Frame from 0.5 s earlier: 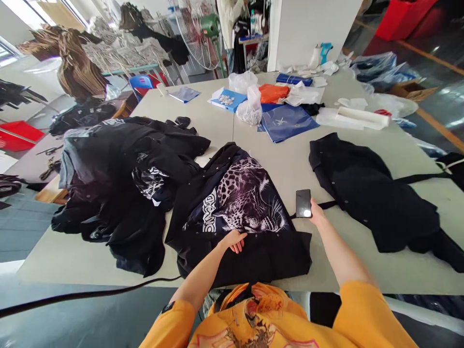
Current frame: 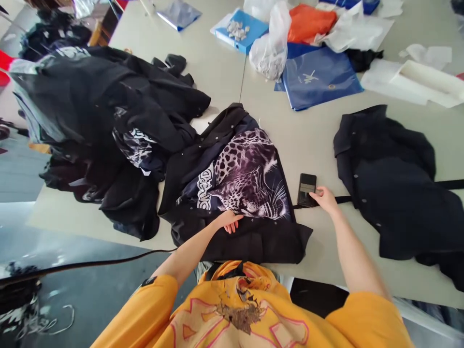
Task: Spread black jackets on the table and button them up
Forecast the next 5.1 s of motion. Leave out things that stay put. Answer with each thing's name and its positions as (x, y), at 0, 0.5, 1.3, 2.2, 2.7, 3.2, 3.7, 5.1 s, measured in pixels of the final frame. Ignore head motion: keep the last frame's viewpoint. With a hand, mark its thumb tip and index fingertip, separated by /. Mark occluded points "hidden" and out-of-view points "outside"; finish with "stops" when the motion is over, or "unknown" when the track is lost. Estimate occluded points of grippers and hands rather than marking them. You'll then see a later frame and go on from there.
black jacket with leopard-print lining: (231, 189) (231, 189) (231, 189) (231, 189) (231, 189) (231, 189) (231, 189) (223, 180)
black smartphone: (307, 189) (307, 178) stops
left hand: (245, 216)/(237, 229) (244, 216)/(237, 229) (244, 215)/(237, 228) (244, 215)/(237, 228) (244, 216)/(237, 228) (244, 216)/(237, 228) (244, 215)/(236, 228) (262, 221)/(266, 217)
right hand: (309, 193)/(315, 190) (317, 183)/(319, 184) (315, 174)/(319, 168) (321, 170)/(326, 163) (313, 191)/(318, 194) (314, 188)/(318, 193) (312, 185)/(318, 191) (292, 237)/(291, 236)

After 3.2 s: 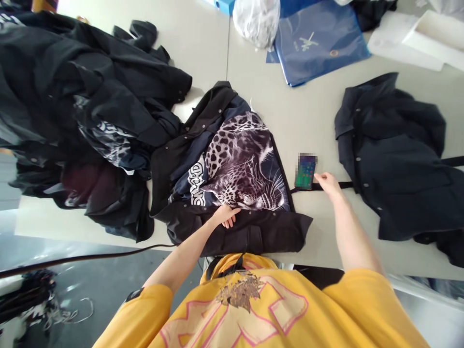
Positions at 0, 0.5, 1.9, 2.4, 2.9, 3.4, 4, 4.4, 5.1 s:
black jacket with leopard-print lining: (225, 176) (225, 176) (215, 169) (262, 181) (207, 195) (230, 195) (215, 197) (219, 196) (214, 203)
black smartphone: (306, 171) (306, 171) (306, 171) (306, 171) (306, 171) (306, 171) (306, 171) (306, 171) (310, 155)
left hand: (241, 209)/(235, 222) (241, 209)/(234, 222) (259, 214)/(264, 209) unknown
right hand: (314, 175)/(318, 180) (311, 172)/(317, 178) (292, 229)/(291, 228) (299, 309)/(311, 305) (271, 234)/(270, 233) (269, 208)/(270, 206) (265, 206)/(265, 206) (307, 193)/(302, 197) (309, 168)/(321, 165)

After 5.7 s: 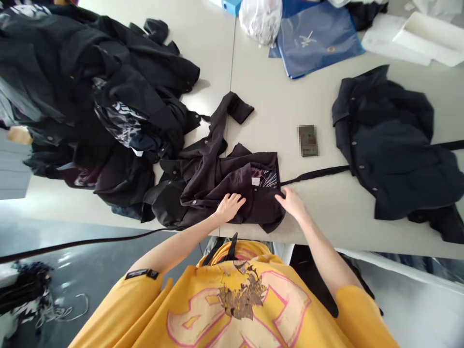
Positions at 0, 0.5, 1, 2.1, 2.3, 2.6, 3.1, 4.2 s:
black jacket with leopard-print lining: (218, 189) (227, 192) (224, 195) (226, 190) (222, 194) (213, 198) (212, 199) (213, 203)
left hand: (237, 207)/(245, 200) (201, 175)/(204, 175) (208, 180)/(207, 182) (234, 183)/(236, 188) (228, 189)/(230, 190) (222, 193)/(223, 192) (233, 194)/(234, 194) (249, 219)/(254, 215)
right hand: (278, 194)/(282, 190) (286, 203)/(285, 201) (290, 209)/(289, 202) (274, 210)/(275, 205) (265, 221)/(269, 222) (260, 220)/(260, 218) (265, 213)/(264, 208) (254, 219)/(253, 222)

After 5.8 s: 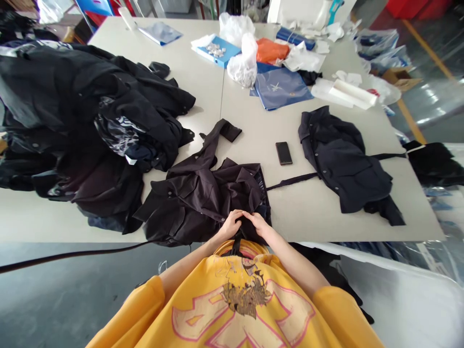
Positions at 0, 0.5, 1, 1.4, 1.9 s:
left hand: (238, 222)/(246, 215) (234, 213)/(242, 204) (224, 189)/(229, 186) (256, 199)/(250, 195) (252, 188)/(256, 188)
right hand: (243, 213)/(242, 216) (240, 219)/(249, 222) (245, 215)/(254, 219) (239, 223)/(245, 223) (252, 212)/(252, 210)

